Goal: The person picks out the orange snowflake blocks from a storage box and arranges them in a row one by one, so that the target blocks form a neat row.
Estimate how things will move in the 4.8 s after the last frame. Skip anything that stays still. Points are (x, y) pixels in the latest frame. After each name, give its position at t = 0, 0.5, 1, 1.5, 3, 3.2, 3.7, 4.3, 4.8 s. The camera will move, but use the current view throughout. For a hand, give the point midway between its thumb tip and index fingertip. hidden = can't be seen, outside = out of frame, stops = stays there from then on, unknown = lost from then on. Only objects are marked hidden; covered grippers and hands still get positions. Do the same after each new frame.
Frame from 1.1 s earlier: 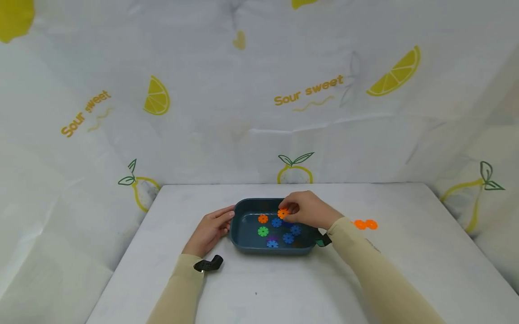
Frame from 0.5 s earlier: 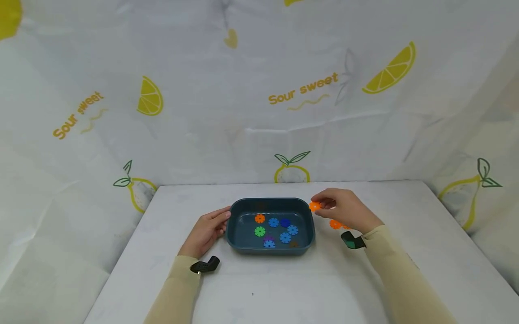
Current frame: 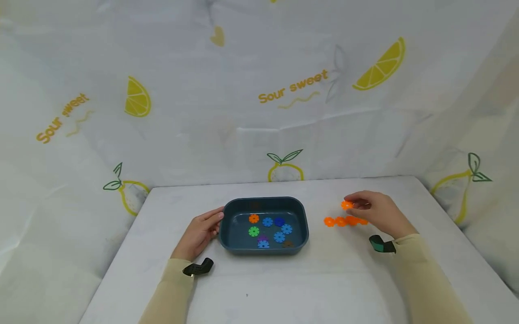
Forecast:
orange snowflake block: (347, 205) (367, 210) (376, 215) (375, 216) (373, 217) stops
right hand: (352, 207) (372, 212) (381, 218) (380, 219) (379, 219) (379, 219) (380, 217) (339, 205) (271, 210)

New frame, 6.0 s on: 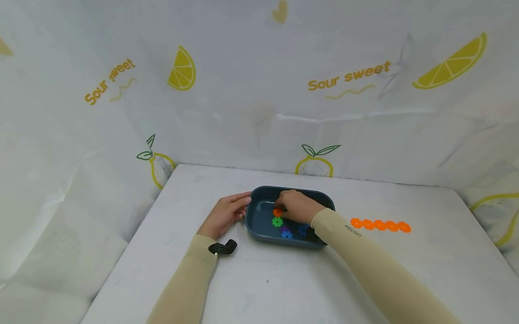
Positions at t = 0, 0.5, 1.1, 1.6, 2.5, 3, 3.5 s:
orange snowflake block: (277, 212) (277, 213) (284, 207) (309, 198) (390, 208) (415, 220) (419, 223)
right hand: (283, 214) (284, 216) (291, 211) (320, 202) (401, 213) (426, 224) (431, 227)

